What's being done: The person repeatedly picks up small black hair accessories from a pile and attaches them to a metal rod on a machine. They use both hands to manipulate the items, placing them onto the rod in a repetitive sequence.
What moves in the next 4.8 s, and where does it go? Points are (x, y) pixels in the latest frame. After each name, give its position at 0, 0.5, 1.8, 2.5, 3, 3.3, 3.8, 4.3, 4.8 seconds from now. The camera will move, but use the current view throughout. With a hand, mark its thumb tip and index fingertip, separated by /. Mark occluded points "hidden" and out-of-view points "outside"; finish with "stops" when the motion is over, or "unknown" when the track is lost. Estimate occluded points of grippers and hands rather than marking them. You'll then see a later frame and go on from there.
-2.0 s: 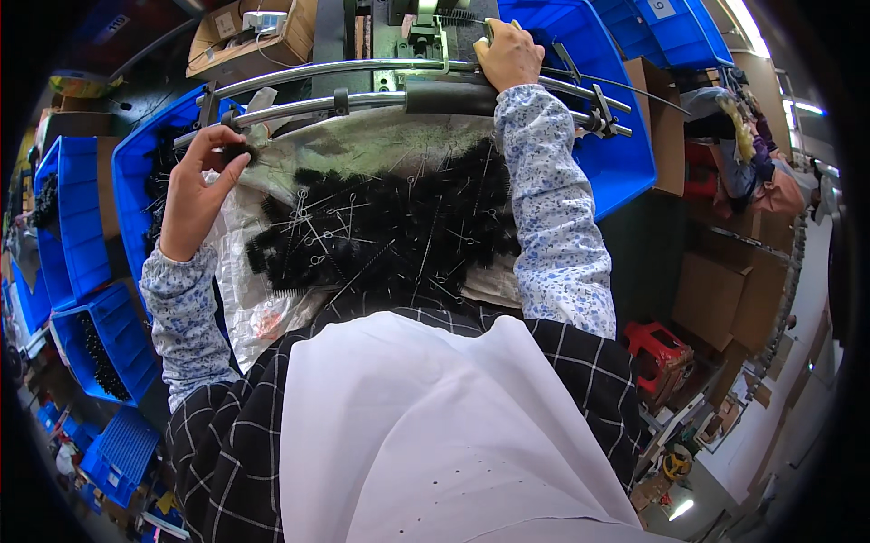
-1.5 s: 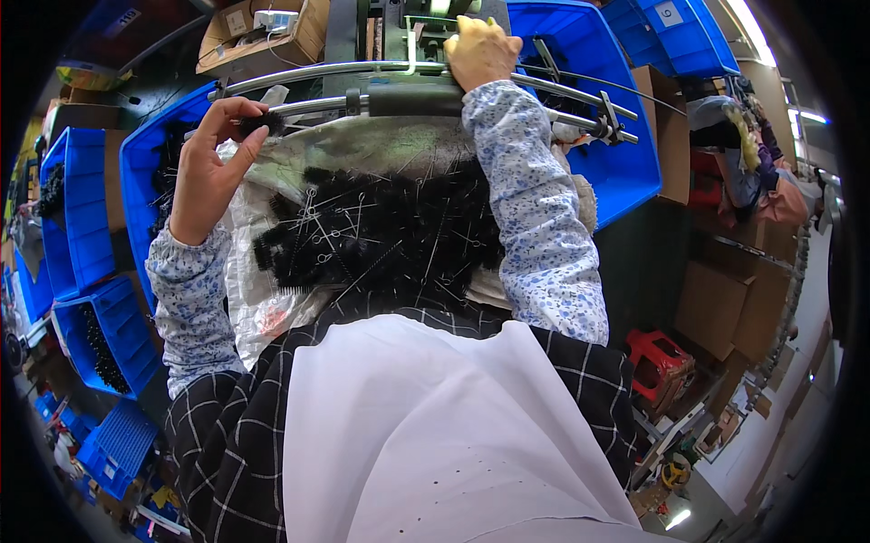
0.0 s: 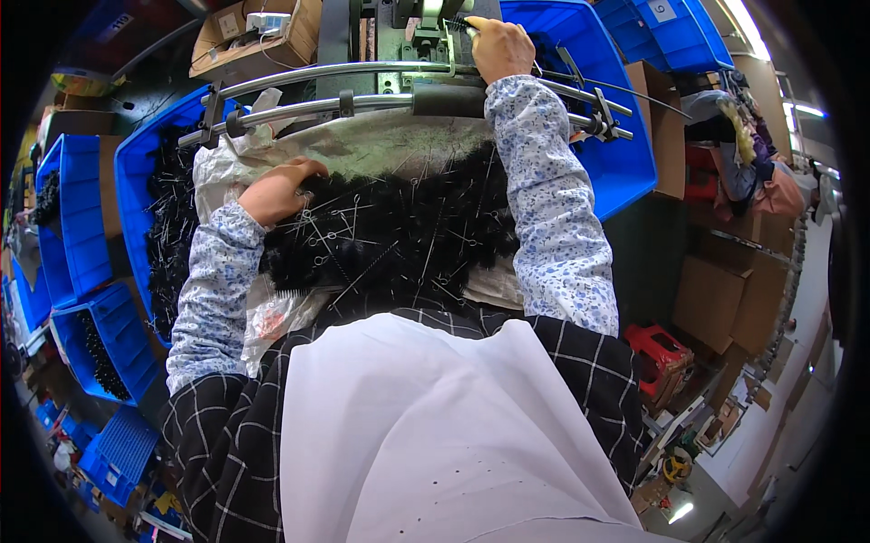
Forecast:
sliding machine carriage with black grip: (453, 100) (453, 100) (462, 99) (463, 100) (463, 100) (463, 100) (453, 101) (421, 100) (470, 98)
black bristle brush with wire stem: hidden (289, 154) (271, 117) (351, 116) (464, 26) (464, 23) (462, 21) hidden hidden
black bristle brush with wire stem: hidden hidden hidden hidden (273, 254) (269, 254) (213, 246) (235, 166) (299, 142)
left hand: (306, 195)/(321, 171) (296, 169)/(296, 142) (270, 129)/(278, 99) (357, 129)/(357, 98) (274, 267)/(270, 234) (270, 263)/(260, 237) (229, 246)/(221, 228) (230, 184)/(228, 149) (289, 152)/(286, 124)
right hand: (478, 30)/(469, 18) (474, 29)/(468, 17) (488, 38)/(496, 25) (388, 117)/(380, 94) (482, 35)/(477, 21) (476, 32)/(475, 16) (479, 42)/(492, 23) (453, 37)/(465, 19) (522, 24)/(513, 18)

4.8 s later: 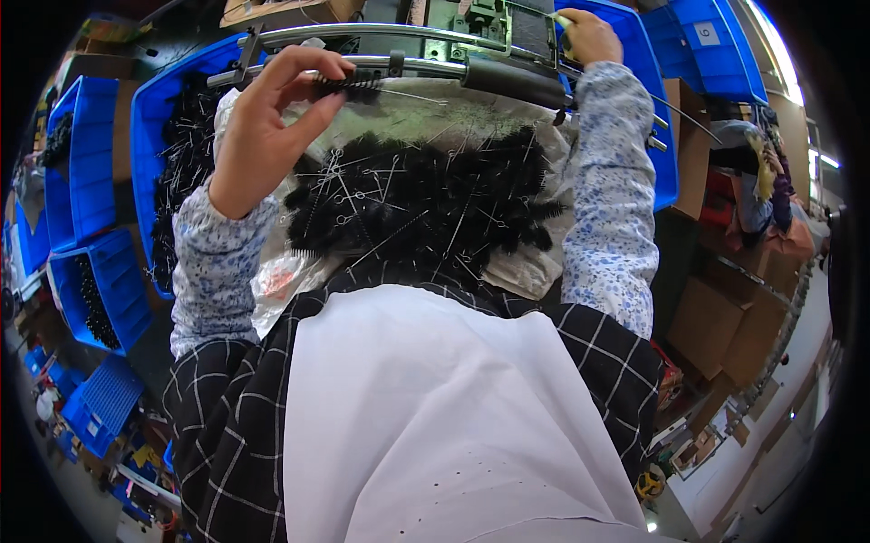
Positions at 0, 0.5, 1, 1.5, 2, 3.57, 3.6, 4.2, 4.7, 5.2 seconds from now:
sliding machine carriage with black grip: (514, 81) (512, 79) (512, 79) (512, 79) (496, 78) (507, 79) (507, 79) (507, 79) (507, 79) (481, 77)
black bristle brush with wire stem: (348, 90) (407, 83) (517, 8) (513, 7) (510, 3) hidden hidden hidden hidden hidden
black bristle brush with wire stem: hidden hidden hidden (277, 170) (257, 125) (492, 13) (506, 12) (506, 3) outside (497, 1)
black bristle brush with wire stem: hidden hidden hidden hidden hidden hidden hidden (285, 134) (289, 125) (265, 107)
left hand: (335, 99)/(337, 69) (391, 100)/(387, 55) (297, 217)/(303, 185) (275, 185)/(269, 157) (261, 139)/(245, 99) (348, 110)/(341, 71) (340, 115)/(335, 81) (293, 142)/(294, 121) (295, 136)/(295, 113) (271, 114)/(267, 91)
right hand: (574, 20)/(566, 12) (431, 94)/(425, 67) (531, 16)/(533, 6) (533, 11)/(528, 1) (529, 28)/(542, 11) (488, 40)/(489, 23) (511, 32)/(509, 14) (522, 6)/(516, 3) (516, 5)/outside (519, 25)/(534, 8)

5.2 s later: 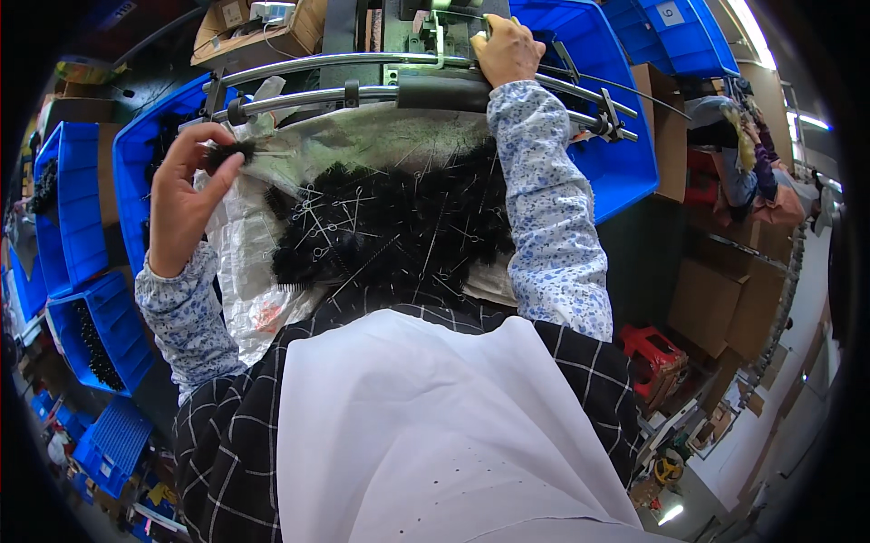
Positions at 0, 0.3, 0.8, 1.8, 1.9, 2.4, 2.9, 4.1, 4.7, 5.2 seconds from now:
sliding machine carriage with black grip: (443, 94) (410, 92) (479, 96) (465, 94) stops
black bristle brush with wire stem: (231, 153) (224, 133) (241, 123) (476, 21) (475, 18) (471, 18) (477, 14) hidden hidden hidden
black bristle brush with wire stem: hidden hidden hidden hidden hidden (240, 187) (217, 149) (313, 117) (481, 21) (474, 18)
left hand: (238, 159)/(231, 139) (224, 142)/(217, 119) (244, 134)/(248, 107) (278, 192)/(261, 171) (283, 196)/(267, 173) (239, 189)/(231, 164) (216, 162)/(205, 142) (302, 130)/(304, 100) (325, 157)/(324, 136) (322, 199)/(324, 180)
right hand: (477, 35)/(490, 16) (448, 29)/(460, 14) (518, 23)/(518, 16) (494, 28)/(493, 18) (492, 26)/(490, 17) (486, 27)/(486, 15) (492, 38)/(506, 17) (563, 24)/(558, 15) (487, 38)/(487, 21) (492, 25)/(488, 13)

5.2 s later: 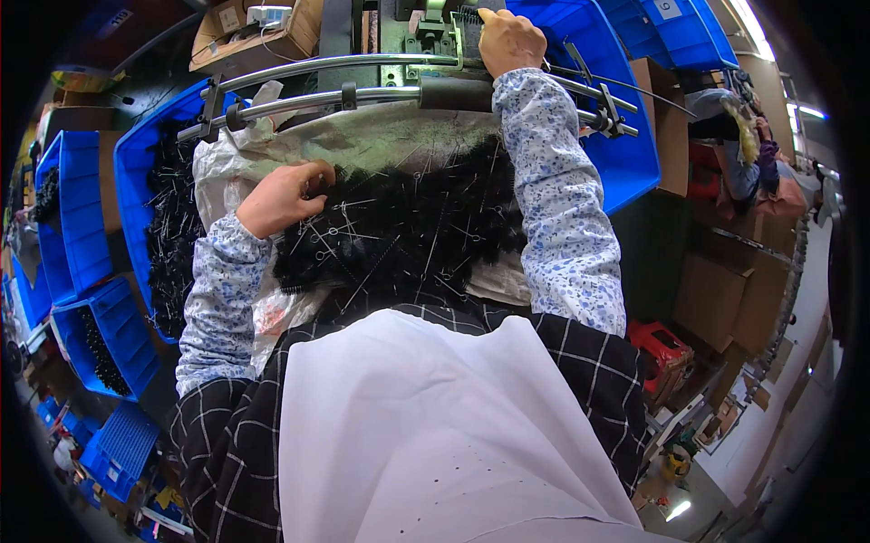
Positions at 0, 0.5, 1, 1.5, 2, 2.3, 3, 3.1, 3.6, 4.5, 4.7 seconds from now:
sliding machine carriage with black grip: (461, 94) (462, 94) (411, 91) (469, 93) (468, 94) (468, 94) (468, 94) (468, 94) (467, 94) (466, 92) (475, 92)
black bristle brush with wire stem: (324, 183) (287, 173) (244, 129) (257, 124) (377, 118) (415, 83) (467, 18) (465, 17) (471, 14) stops
black bristle brush with wire stem: hidden hidden hidden hidden hidden hidden (317, 181) (303, 171) (283, 135) (272, 115) (322, 112)
left hand: (322, 201)/(324, 182) (280, 178)/(277, 159) (233, 138)/(222, 117) (240, 137)/(235, 117) (350, 129)/(349, 109) (346, 138)/(339, 111) (320, 189)/(322, 164) (306, 182)/(309, 158) (276, 140)/(271, 119) (256, 127)/(254, 109) (296, 120)/(300, 102)
right hand: (487, 22)/(482, 11) (485, 26)/(492, 9) (448, 32)/(458, 14) (503, 26)/(510, 16) (512, 38)/(515, 23) (427, 90)/(418, 64) (482, 24)/(478, 10) (483, 25)/(478, 10) (492, 36)/(505, 16) (491, 29)/(501, 18) (521, 19)/(518, 14)

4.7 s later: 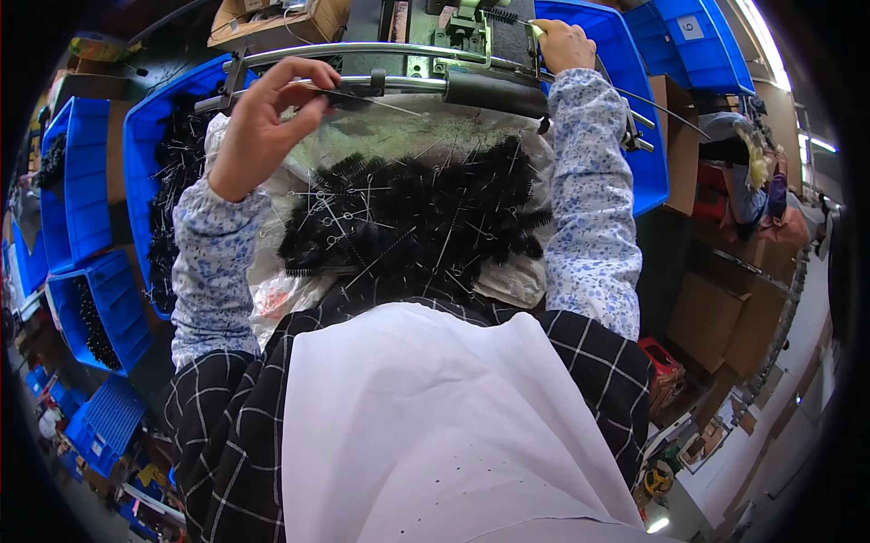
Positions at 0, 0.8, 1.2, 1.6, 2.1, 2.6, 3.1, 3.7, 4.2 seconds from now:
sliding machine carriage with black grip: (495, 92) (479, 92) (479, 92) (482, 93) (433, 87) (498, 93) stops
black bristle brush with wire stem: (348, 96) (493, 18) (486, 17) (492, 15) (499, 15) (504, 16) hidden hidden hidden
black bristle brush with wire stem: hidden hidden (339, 159) (305, 128) (325, 103) (332, 93) (405, 90) (497, 19) (495, 16)
black bristle brush with wire stem: hidden hidden hidden hidden hidden hidden hidden (324, 172) (311, 122)
left hand: (321, 101)/(327, 84) (351, 164)/(358, 136) (346, 168)/(349, 155) (308, 133)/(314, 109) (317, 111)/(315, 83) (312, 100)/(321, 80) (388, 108)/(387, 85) (318, 185)/(330, 167) (310, 134)/(317, 111)
right hand: (548, 25)/(544, 19) (514, 29)/(512, 17) (507, 27)/(504, 13) (513, 33)/(525, 13) (470, 30)/(483, 11) (540, 27)/(540, 22) (449, 90)/(443, 65) (515, 31)/(511, 16) (505, 23)/(503, 11)

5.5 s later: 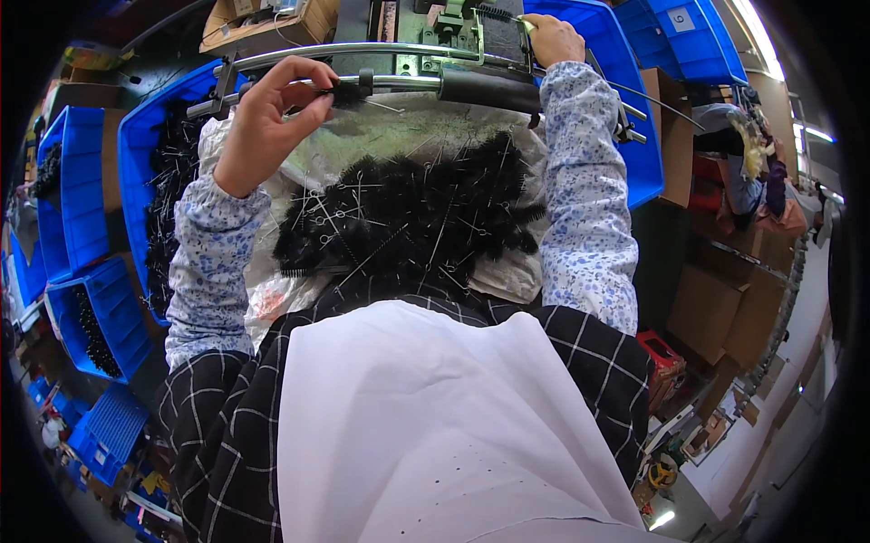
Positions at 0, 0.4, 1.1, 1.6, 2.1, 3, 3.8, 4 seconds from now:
sliding machine carriage with black grip: (489, 90) (480, 88) (480, 88) (480, 88) (472, 89) (488, 89) (479, 89) (479, 89)
black bristle brush with wire stem: (345, 94) (408, 90) (488, 17) (482, 13) (481, 11) (494, 13) hidden hidden
black bristle brush with wire stem: hidden hidden hidden (327, 148) (315, 115) (338, 92) (498, 15) (485, 14)
left hand: (324, 102)/(325, 85) (383, 104)/(381, 86) (369, 169)/(365, 142) (338, 159)/(337, 137) (314, 124)/(313, 102) (319, 103)/(323, 82) (339, 172)/(354, 141) (338, 190)/(352, 164)
right hand: (533, 20)/(529, 15) (459, 75)/(456, 49) (508, 24)/(504, 12) (500, 20)/(495, 6) (501, 34)/(512, 16) (528, 22)/(531, 20) (487, 32)/(488, 22) (507, 25)/(499, 9)

